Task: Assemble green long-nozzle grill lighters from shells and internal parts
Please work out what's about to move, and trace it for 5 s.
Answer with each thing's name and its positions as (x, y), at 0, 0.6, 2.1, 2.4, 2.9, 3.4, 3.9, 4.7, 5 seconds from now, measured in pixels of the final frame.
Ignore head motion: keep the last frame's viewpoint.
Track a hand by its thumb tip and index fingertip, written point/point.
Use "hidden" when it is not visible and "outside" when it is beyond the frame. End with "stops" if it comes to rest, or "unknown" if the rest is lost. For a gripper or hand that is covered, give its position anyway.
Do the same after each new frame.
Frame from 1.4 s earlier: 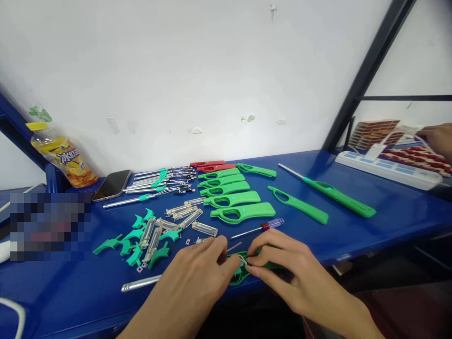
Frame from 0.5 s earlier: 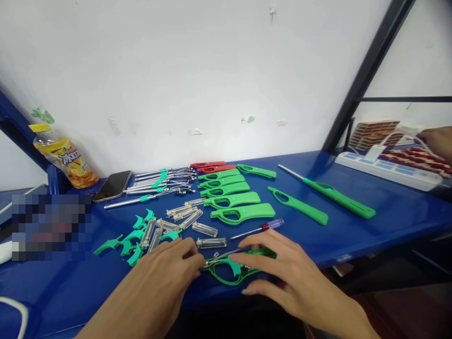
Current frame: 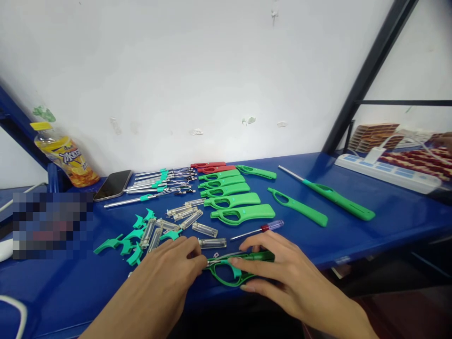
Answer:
clear plastic fuel tank: (213, 243) (213, 243) (250, 231) (250, 231) (250, 231) (250, 231) (249, 230) (251, 230) (250, 240)
small metal valve lever: (217, 255) (217, 255) (212, 254) (210, 254) hidden hidden hidden (215, 235) (232, 238)
left hand: (178, 269)/(204, 278) (187, 242)/(200, 240) (175, 256)/(213, 253) (190, 244)/(214, 244) (204, 243)/(209, 256) (202, 244)/(208, 250) (198, 238)/(201, 246) (210, 229)/(219, 231) (222, 234)/(234, 240)
right hand: (244, 287)/(229, 267) (245, 285)/(233, 258) (256, 234)/(247, 228) (258, 235)/(248, 230) (257, 235)/(247, 230) (256, 234)/(247, 229) (257, 234)/(247, 230) (258, 234)/(246, 225) (258, 241)/(246, 234)

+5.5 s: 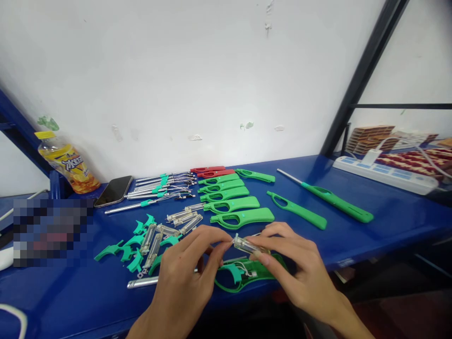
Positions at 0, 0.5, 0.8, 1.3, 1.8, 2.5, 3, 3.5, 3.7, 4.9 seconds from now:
clear plastic fuel tank: (249, 247) (248, 253) (249, 256) (265, 248) (261, 250) (260, 248) (260, 249) (258, 249) (258, 248) (255, 247)
small metal valve lever: (233, 241) (233, 250) (234, 251) (252, 252) (245, 255) (246, 252) (246, 253) (245, 253) (244, 252) (239, 244)
left hand: (222, 240)/(231, 246) (211, 259)/(219, 284) (214, 254)/(217, 288) (232, 255)/(245, 239) (231, 253)/(247, 245) (232, 252)/(247, 253) (231, 253)/(246, 256) (235, 252)/(246, 258) (235, 252)/(246, 255) (228, 246)/(238, 253)
right hand: (257, 252)/(245, 242) (259, 262)/(240, 252) (261, 264)/(241, 252) (273, 234)/(265, 249) (265, 235)/(264, 252) (265, 234)/(262, 250) (264, 234)/(261, 251) (264, 237)/(260, 251) (263, 240)/(258, 251) (259, 244)/(249, 243)

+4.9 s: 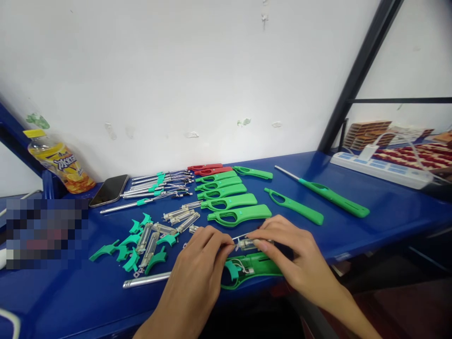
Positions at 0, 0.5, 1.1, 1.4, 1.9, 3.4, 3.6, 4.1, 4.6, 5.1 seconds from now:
clear plastic fuel tank: (251, 244) (251, 243) (256, 241) (255, 244) (256, 244) (251, 255) (252, 255) (253, 257) stops
small metal valve lever: (236, 241) (236, 241) (236, 245) (235, 250) (235, 251) hidden hidden hidden hidden hidden
left hand: (225, 244)/(235, 250) (225, 244)/(235, 251) (222, 279)/(225, 240) (217, 286)/(228, 254) (216, 275)/(226, 256) (210, 277)/(231, 263) (209, 276)/(230, 267) (206, 276)/(231, 266) (194, 289)/(237, 261) (197, 285)/(238, 259)
right hand: (256, 241)/(245, 240) (256, 242)/(246, 240) (258, 239)/(249, 236) (257, 240)/(252, 244) (252, 245)/(251, 244) (253, 250)/(241, 255) (254, 250)/(241, 258) (256, 250)/(243, 261) (258, 252)/(241, 258) (259, 253)/(241, 263)

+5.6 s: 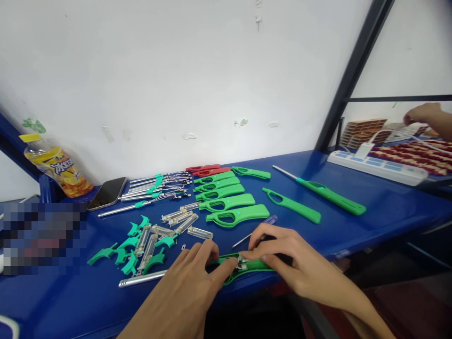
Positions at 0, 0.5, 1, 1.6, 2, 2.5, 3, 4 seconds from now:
green lighter body with metal nozzle: (239, 267) (238, 267) (237, 267) (237, 266) (237, 266) (236, 265) (236, 266) (223, 272)
green lighter shell cover half: (294, 205) (294, 205) (294, 205) (294, 205) (294, 205) (294, 205) (292, 206) (237, 264)
left hand: (195, 287)/(236, 261) (195, 297)/(237, 265) (201, 289)/(234, 258) (204, 278)/(234, 259) (204, 275)/(232, 259) (205, 278)/(231, 260) (211, 280)/(229, 266) (192, 267)/(207, 267)
right hand: (258, 251)/(237, 263) (258, 250)/(239, 265) (249, 256)/(242, 258) (248, 256)/(241, 261) (249, 257)/(241, 263) (258, 246)/(248, 247) (291, 207)/(291, 203) (246, 268)/(236, 256)

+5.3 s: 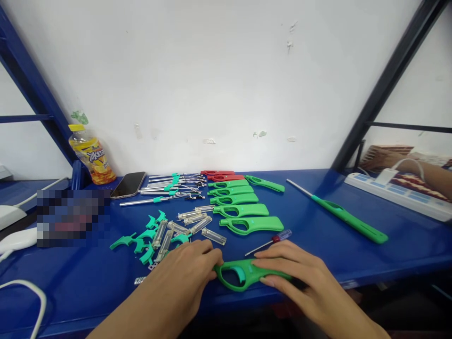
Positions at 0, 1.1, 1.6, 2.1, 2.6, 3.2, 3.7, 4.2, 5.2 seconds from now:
green lighter body with metal nozzle: (240, 277) (241, 274) (247, 271) (257, 262) (262, 259) (259, 263) (259, 264) (265, 277) (261, 280)
green lighter shell cover half: (256, 272) (256, 271) (263, 270) (273, 263) (277, 260) (274, 264) (275, 264) (282, 279) (276, 282)
left hand: (205, 267)/(218, 275) (180, 277)/(200, 273) (203, 257)/(216, 262) (219, 246)/(229, 248) (224, 245)/(243, 240) (226, 248)/(244, 252) (228, 252)/(239, 243) (219, 260)/(229, 275) (222, 258)/(234, 277)
right hand: (263, 279)/(248, 264) (262, 280)/(250, 272) (264, 279)/(252, 258) (273, 272)/(261, 249) (275, 269)/(261, 248) (271, 276)/(256, 247) (271, 274)/(261, 244) (285, 293)/(269, 258) (285, 289)/(265, 262)

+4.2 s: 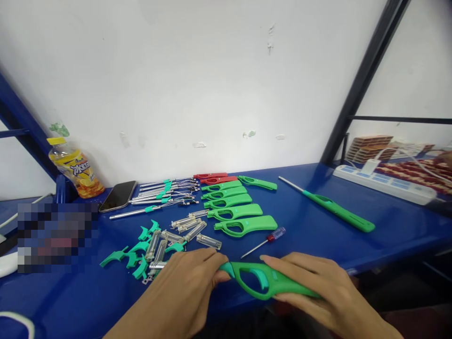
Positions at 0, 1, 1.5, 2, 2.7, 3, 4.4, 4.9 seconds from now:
green lighter body with metal nozzle: (260, 281) (256, 283) (230, 279) (220, 268) (244, 274) (257, 260) (246, 265) hidden
green lighter shell cover half: (275, 282) (270, 285) (243, 275) (233, 263) (259, 276) (272, 276) (258, 276) hidden
left hand: (215, 268)/(226, 281) (217, 266)/(230, 284) (205, 283)/(211, 262) (195, 273)/(196, 266) (199, 247)/(219, 253) (194, 237)/(220, 225) (183, 247)/(203, 228) unknown
right hand: (280, 295)/(263, 260) (280, 290)/(259, 265) (234, 290)/(227, 263) (242, 273)/(234, 261) (306, 302)/(240, 251) (266, 307)/(247, 273) (250, 311)/(247, 311) unknown

